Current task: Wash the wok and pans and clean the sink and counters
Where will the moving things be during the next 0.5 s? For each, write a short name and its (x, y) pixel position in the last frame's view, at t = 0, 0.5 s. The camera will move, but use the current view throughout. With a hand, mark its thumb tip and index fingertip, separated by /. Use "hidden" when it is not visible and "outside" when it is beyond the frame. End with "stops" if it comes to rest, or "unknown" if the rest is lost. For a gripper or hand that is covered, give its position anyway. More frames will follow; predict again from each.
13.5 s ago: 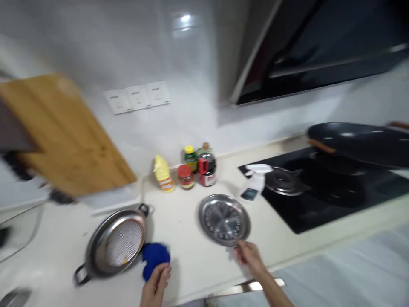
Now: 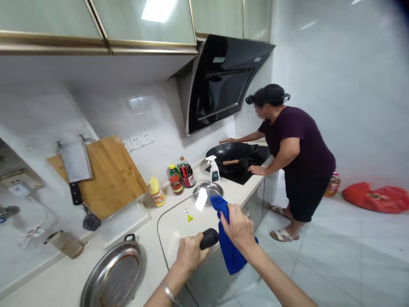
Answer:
blue cloth: (230, 239) (195, 238)
glass lid with black handle: (195, 243) (227, 258)
left hand: (204, 246)/(203, 244) (226, 273)/(227, 265)
right hand: (222, 213)/(225, 210) (189, 241)/(185, 233)

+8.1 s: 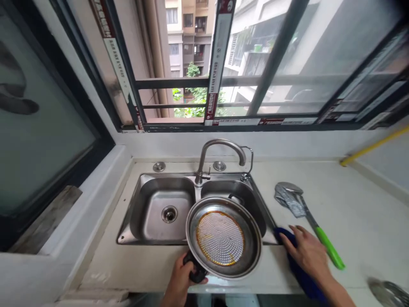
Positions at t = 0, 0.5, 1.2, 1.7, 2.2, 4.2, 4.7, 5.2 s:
blue cloth: (300, 264) (307, 251) stops
steel pan with black handles: (223, 237) (233, 214) (250, 204) (269, 201) hidden (231, 204) (226, 208) (227, 207)
left hand: (196, 269)/(198, 256) (212, 234)/(210, 225) (220, 203)/(220, 204) (213, 172)/(211, 166) (212, 171)/(212, 170) (214, 218)/(212, 214) (213, 219)/(216, 217) (220, 218)/(216, 209)
right hand: (281, 237)/(286, 229) (265, 193)/(263, 193) (258, 221)/(257, 226) (282, 224)/(279, 227) unknown

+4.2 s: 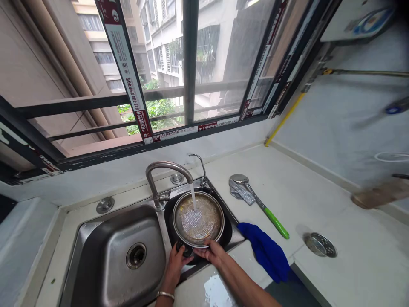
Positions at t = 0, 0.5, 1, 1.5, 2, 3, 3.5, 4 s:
blue cloth: (267, 251) (267, 251) (264, 244) (259, 249) (262, 237) stops
steel pan with black handles: (198, 218) (195, 224) (196, 223) (197, 228) (197, 228) (199, 227) (195, 226) (192, 225)
grey dishcloth: (242, 192) (242, 192) (242, 192) (242, 192) (242, 192) (295, 252) (277, 272) (258, 244)
left hand: (184, 245)/(182, 239) (184, 245)/(186, 241) (190, 242)/(185, 231) (170, 215)/(169, 205) unknown

